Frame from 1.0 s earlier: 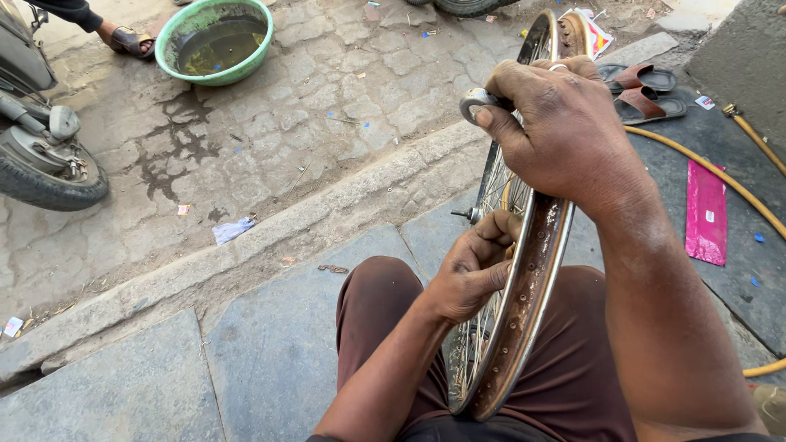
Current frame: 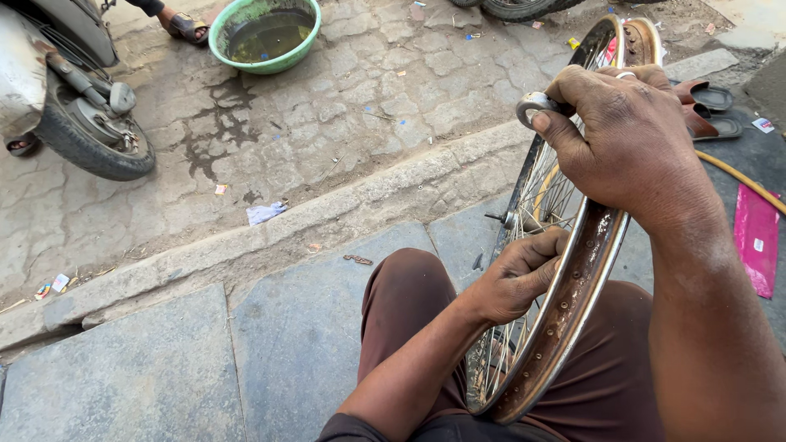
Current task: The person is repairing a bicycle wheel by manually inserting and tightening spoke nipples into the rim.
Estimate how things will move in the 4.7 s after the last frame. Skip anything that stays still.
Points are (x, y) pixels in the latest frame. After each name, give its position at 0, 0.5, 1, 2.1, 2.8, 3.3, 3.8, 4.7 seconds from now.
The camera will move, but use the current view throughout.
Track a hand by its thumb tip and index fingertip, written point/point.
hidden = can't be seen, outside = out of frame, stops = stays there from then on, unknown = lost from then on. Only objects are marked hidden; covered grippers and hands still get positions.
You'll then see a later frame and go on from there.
rusty spoked bicycle wheel: (559, 223) (553, 218) (554, 219) (569, 213) (580, 209) (581, 215) (588, 219) (595, 195)
round metal spoke wrench: (537, 109) (525, 110) (527, 111) (538, 114) (539, 113) (543, 115) (552, 112) (556, 214)
left hand: (567, 265)/(578, 270) (557, 260)/(567, 270) (557, 270)/(568, 270) (554, 292)/(562, 260) (528, 336)/(540, 291) (586, 322)/(565, 269) (553, 299)/(557, 272) (504, 222)/(496, 212)
right hand: (535, 113)/(554, 105) (522, 113)/(545, 106) (524, 115)/(550, 112) (539, 122)/(558, 109) (537, 122)/(558, 112) (537, 122)/(560, 114) (547, 117)/(569, 112) (562, 214)/(553, 215)

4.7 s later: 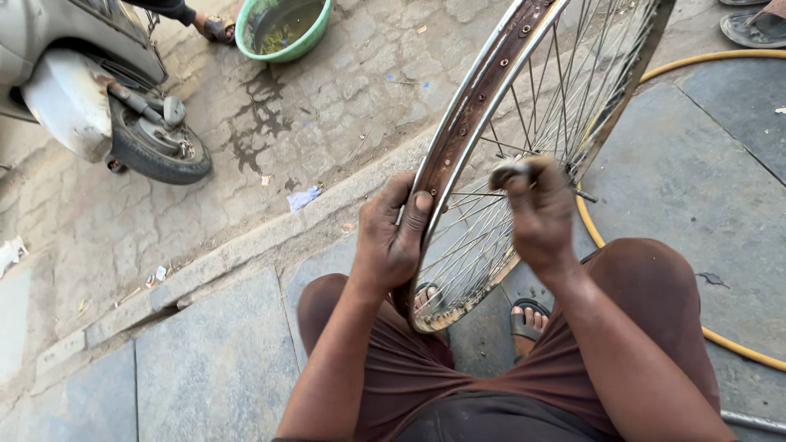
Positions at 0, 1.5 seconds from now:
round metal spoke wrench: (511, 176) (500, 203)
left hand: (427, 195)/(430, 183) (481, 141)/(490, 119)
right hand: (514, 176)/(512, 176) (496, 224)/(498, 196)

